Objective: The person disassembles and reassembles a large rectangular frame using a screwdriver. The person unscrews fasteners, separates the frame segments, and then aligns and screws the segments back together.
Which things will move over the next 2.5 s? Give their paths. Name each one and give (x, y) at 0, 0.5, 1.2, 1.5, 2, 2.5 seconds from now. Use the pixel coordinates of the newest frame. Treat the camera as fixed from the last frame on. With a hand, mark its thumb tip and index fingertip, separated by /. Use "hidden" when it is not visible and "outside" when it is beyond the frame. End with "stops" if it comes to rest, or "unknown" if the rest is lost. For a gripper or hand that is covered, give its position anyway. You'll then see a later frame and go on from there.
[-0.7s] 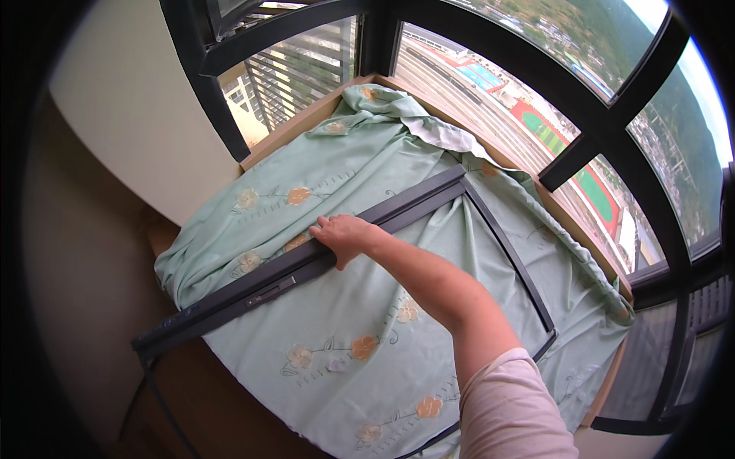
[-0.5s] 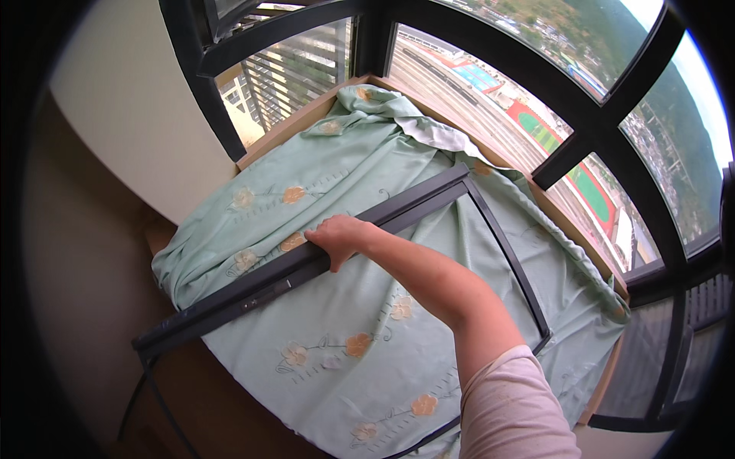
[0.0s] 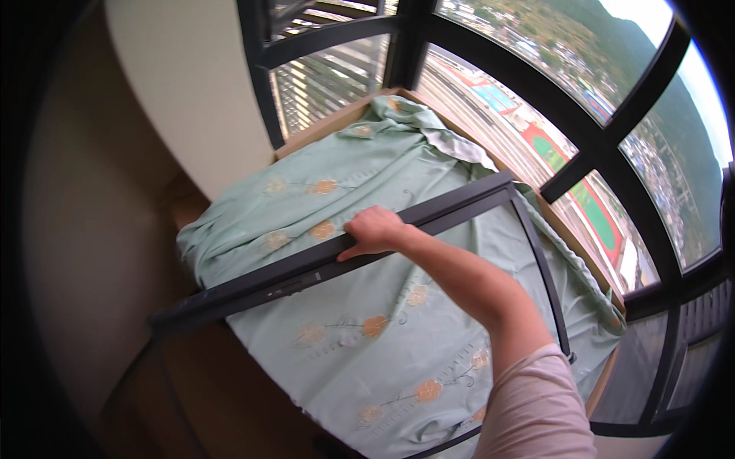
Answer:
large black rectangular frame: (322, 262) (241, 252) (107, 374) outside outside outside
left hand: outside outside (142, 452)/(142, 449) (131, 444)/(132, 443) (135, 437)/(136, 439) (197, 414)/(196, 416)
right hand: (344, 260)/(361, 238) (294, 245)/(328, 209) outside outside outside outside

